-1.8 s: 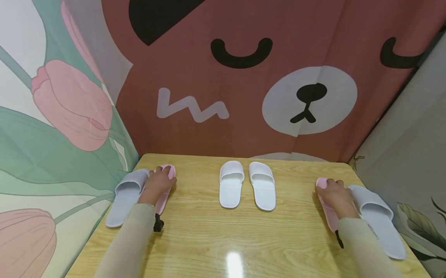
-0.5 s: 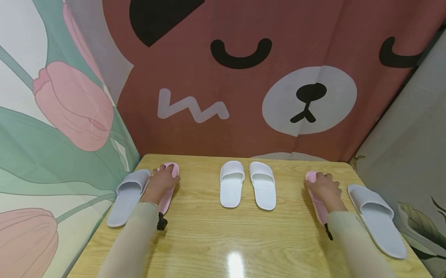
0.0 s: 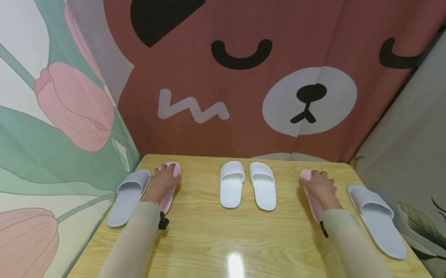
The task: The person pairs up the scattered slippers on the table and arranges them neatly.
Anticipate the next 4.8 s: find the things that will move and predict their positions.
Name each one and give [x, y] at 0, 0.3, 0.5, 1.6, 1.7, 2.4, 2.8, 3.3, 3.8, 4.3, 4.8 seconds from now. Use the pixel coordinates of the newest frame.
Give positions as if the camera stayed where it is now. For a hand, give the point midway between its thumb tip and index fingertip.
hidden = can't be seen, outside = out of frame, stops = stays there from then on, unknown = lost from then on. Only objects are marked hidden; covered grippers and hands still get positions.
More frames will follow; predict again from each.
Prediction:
pink slipper: [168, 190] [168, 190] [168, 190] [170, 190] [171, 190] [172, 188] [174, 188] [175, 187] [175, 187] stops
pink slipper: [316, 196] [314, 195] [313, 194] [306, 191] [305, 190] [300, 187] [297, 186] [294, 184] [291, 183] [286, 181] [280, 179]
left hand: [178, 170] [178, 170] [178, 170] [180, 168] [180, 168] [182, 168] [184, 167] [184, 167] [185, 167] stops
right hand: [310, 177] [308, 176] [307, 175] [301, 171] [300, 171] [295, 168] [292, 166] [289, 165] [286, 163] [281, 161] [275, 160]

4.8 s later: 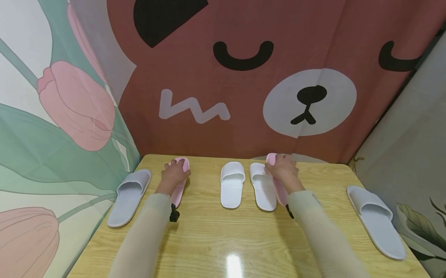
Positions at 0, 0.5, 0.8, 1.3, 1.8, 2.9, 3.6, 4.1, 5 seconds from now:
pink slipper: [280, 180] [273, 179] [270, 178] [264, 178] [256, 177] [242, 177] [231, 176] [224, 177] [215, 179]
right hand: [275, 161] [270, 160] [266, 160] [260, 159] [252, 159] [238, 158] [228, 157] [221, 158] [212, 159]

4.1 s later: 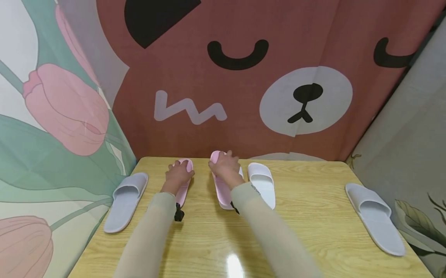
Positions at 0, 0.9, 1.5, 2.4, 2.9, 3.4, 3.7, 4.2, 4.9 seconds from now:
pink slipper: [222, 178] [213, 181] [207, 183] [205, 184] [204, 185] stops
right hand: [218, 159] [209, 161] [205, 163] [204, 165] [202, 168] [202, 169] [202, 168] [203, 168] [206, 166]

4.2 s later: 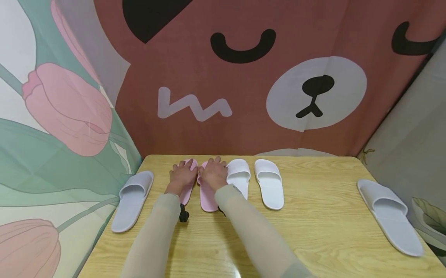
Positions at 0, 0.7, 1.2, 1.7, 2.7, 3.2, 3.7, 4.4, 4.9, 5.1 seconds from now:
right hand: [208, 166] [211, 164] [215, 162] [219, 161] [228, 161] [233, 161] [237, 160] [243, 160] [247, 159] [249, 159]

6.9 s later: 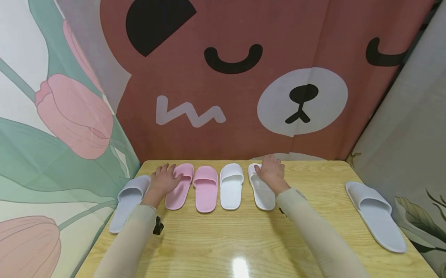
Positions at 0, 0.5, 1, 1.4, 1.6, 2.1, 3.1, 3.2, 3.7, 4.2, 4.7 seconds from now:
left hand: [179, 169] [178, 170] [175, 171] [172, 171] [171, 172] [169, 173] [164, 175] unknown
right hand: [262, 163] [266, 164] [272, 164] [276, 164] [278, 164] [283, 164] [298, 166] [300, 167] [305, 168] [307, 169] [313, 171]

